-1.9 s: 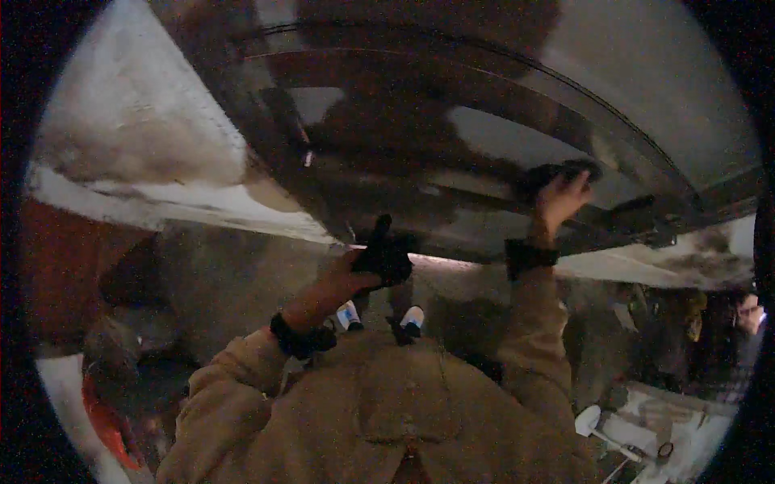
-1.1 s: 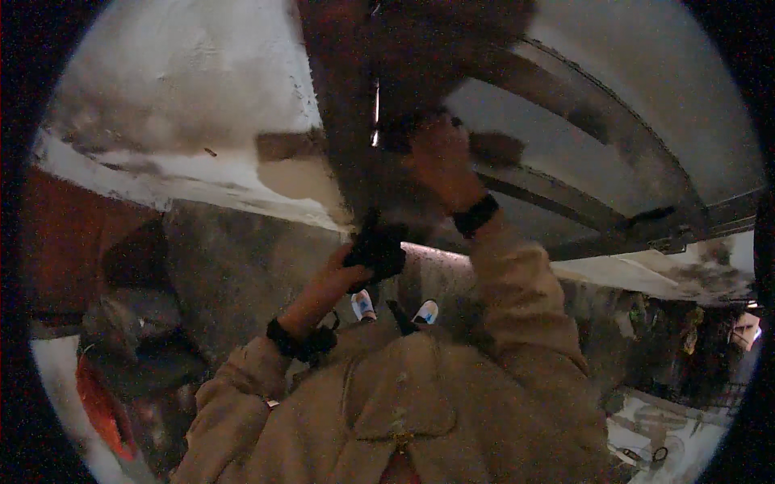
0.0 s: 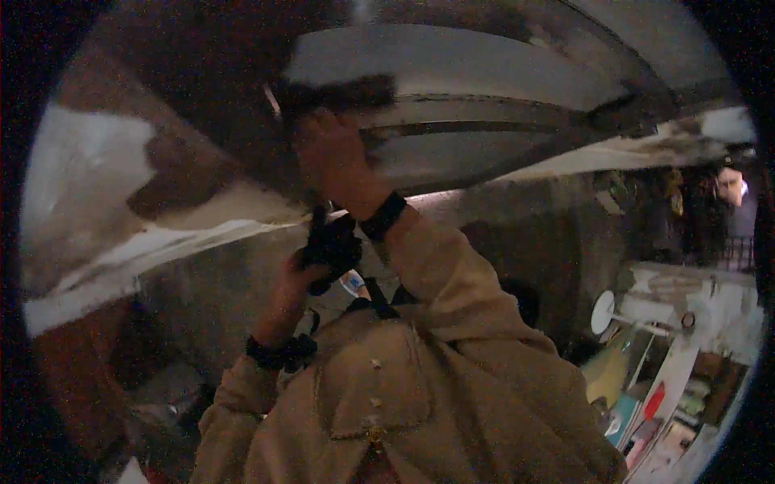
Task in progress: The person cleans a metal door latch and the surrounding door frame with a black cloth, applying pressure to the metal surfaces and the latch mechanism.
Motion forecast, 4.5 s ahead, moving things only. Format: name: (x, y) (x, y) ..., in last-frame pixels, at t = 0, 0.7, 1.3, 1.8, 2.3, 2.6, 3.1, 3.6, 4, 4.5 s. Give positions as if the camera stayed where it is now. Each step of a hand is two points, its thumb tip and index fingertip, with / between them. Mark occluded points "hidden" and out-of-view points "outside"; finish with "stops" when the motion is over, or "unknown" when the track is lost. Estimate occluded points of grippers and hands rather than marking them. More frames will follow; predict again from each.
black cloth: (331, 248) (331, 207) (321, 106) (294, 54) (418, 121) (485, 122) (533, 134) (496, 130) (472, 138) (472, 132)
steel wool scrubber: (305, 121) (367, 117) (413, 105) (421, 96) (468, 102) (556, 110) (537, 104) (520, 104) (545, 104) (580, 105)
left hand: (326, 267)/(328, 252) (315, 240)/(307, 204) (286, 138)/(277, 77) (244, 89)/(239, 40) (396, 135)/(386, 90) (471, 133)/(459, 98) (530, 142)/(520, 109) (487, 138)/(478, 102) (460, 149)/(448, 113) (459, 142)/(450, 105)
right hand: (303, 151)/(297, 133) (399, 137)/(387, 111) (397, 133)/(395, 116) (403, 119)/(404, 102) (471, 134)/(470, 109) (555, 127)/(556, 114) (540, 126)/(543, 117) (525, 121)/(528, 111) (547, 119)/(550, 108) (583, 84)/(607, 87)

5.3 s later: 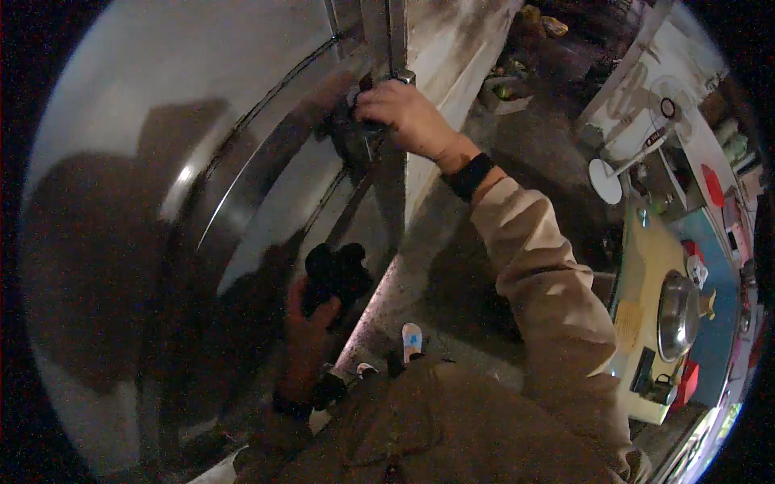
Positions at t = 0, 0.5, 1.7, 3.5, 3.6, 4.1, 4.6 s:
black cloth: (337, 276) (340, 268) (382, 235) (359, 250) (361, 254) (346, 271) (378, 253)
steel wool scrubber: (362, 106) (365, 109) (411, 70) (397, 146) (405, 145) (390, 123) (391, 152)
left hand: (336, 302)/(312, 278) (340, 289)/(318, 264) (389, 254)/(359, 239) (357, 265)/(333, 249) (359, 270)/(334, 254) (346, 289)/(317, 272) (376, 268)/(352, 247)
right hand: (385, 120)/(363, 110) (394, 116)/(370, 105) (423, 71)/(408, 56) (395, 131)/(394, 122) (406, 133)/(405, 121) (398, 127)/(396, 108) (400, 173)/(394, 155)

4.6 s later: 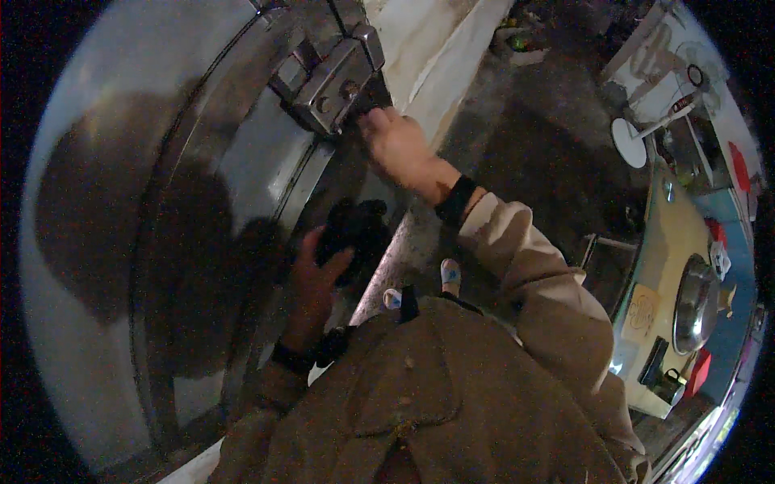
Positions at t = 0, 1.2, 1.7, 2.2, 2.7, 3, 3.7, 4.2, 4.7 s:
black cloth: (354, 236) (331, 194) (321, 143) (335, 145) stops
steel wool scrubber: (363, 123) (364, 114) (367, 101) (387, 137) (372, 100) (382, 134) (357, 91) (423, 105) (363, 94)
left hand: (350, 253)/(328, 230) (329, 203)/(315, 185) (323, 151)/(288, 108) (332, 146)/(310, 92) (327, 151)/(306, 95) (328, 145)/(307, 88) (326, 148)/(305, 91) (323, 150)/(303, 95) (325, 155)/(303, 95)
right hand: (376, 145)/(368, 126) (368, 102)/(362, 84) (355, 93)/(370, 82) (380, 123)/(389, 110) (361, 97)/(379, 82) (379, 121)/(389, 106) (375, 109)/(355, 101) (424, 118)/(406, 109) (369, 90)/(344, 85)

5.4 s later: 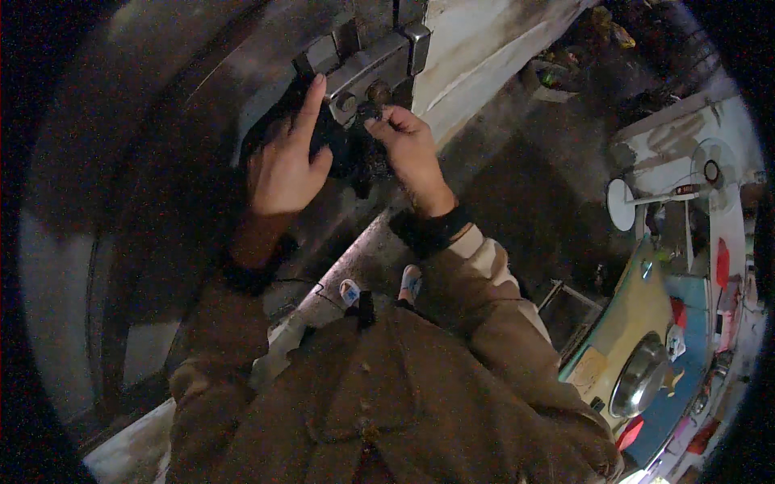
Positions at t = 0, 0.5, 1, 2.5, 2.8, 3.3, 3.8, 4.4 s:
black cloth: (335, 148) (340, 141) (336, 141) (340, 143) (344, 143) (338, 143) (329, 138) (315, 146)
steel wool scrubber: (371, 145) (414, 102) (420, 130) (385, 85) (382, 84) (424, 153) (366, 142) (354, 157)
left hand: (323, 149)/(319, 77) (327, 147)/(324, 74) (323, 144)/(325, 74) (331, 140)/(335, 70) (330, 139)/(334, 68) (323, 142)/(328, 73) (319, 136)/(326, 65) (308, 154)/(305, 84)
right hand: (368, 127)/(369, 125) (402, 85)/(399, 69) (421, 104)/(411, 87) (392, 109)/(376, 90) (395, 114)/(376, 98) (427, 135)/(426, 120) (375, 111)/(370, 110) (366, 137)/(373, 124)

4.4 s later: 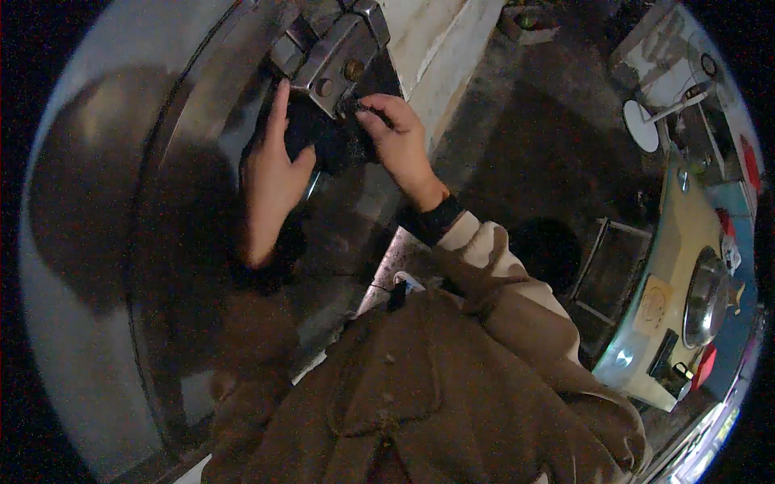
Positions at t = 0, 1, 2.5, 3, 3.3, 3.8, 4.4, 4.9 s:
black cloth: (312, 137) (349, 194) (364, 162) (365, 159) (368, 161) (368, 146) stops
steel wool scrubber: (355, 137) (396, 119) (369, 97) (393, 107) (396, 120) (403, 150) (386, 131) (392, 125)
left hand: (309, 147)/(283, 85) (358, 146)/(350, 134) (355, 116)/(347, 120) (354, 115)/(347, 124) (357, 111)/(347, 115) stops
right hand: (359, 115)/(362, 102) (393, 99)/(389, 82) (382, 88)/(370, 72) (400, 96)/(386, 81) (396, 94)/(378, 79) (399, 120)/(380, 114) (380, 103)/(360, 91) (389, 93)/(369, 85)

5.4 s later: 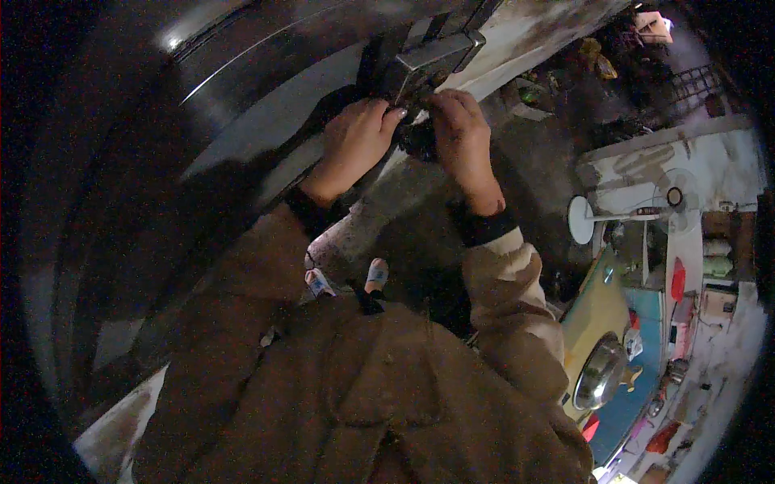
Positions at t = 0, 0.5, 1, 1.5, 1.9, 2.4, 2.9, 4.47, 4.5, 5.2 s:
black cloth: (384, 160) (384, 158) (375, 164) (377, 213) (368, 212) (348, 172) (377, 157) (357, 177) (356, 178) (333, 205)
steel wool scrubber: (419, 139) (421, 138) (443, 143) (408, 167) (409, 164) (429, 128) (435, 138) (414, 140) (413, 133) (365, 143)
left hand: (394, 112)/(382, 111) (393, 113)/(379, 113) (397, 133)/(377, 128) (389, 150)/(396, 155) (384, 167)/(387, 157) (379, 120)/(374, 108) (399, 119)/(378, 105) (371, 138)/(364, 121) (369, 141)/(363, 123) (346, 171)/(337, 148)
right hand: (434, 120)/(425, 103) (435, 119)/(429, 101) (467, 128)/(470, 112) (426, 175)/(421, 154) (402, 173)/(408, 153) (424, 107)/(420, 99) (425, 107)/(419, 107) (413, 130)/(425, 115) (412, 122)/(424, 108) (373, 158)/(371, 139)

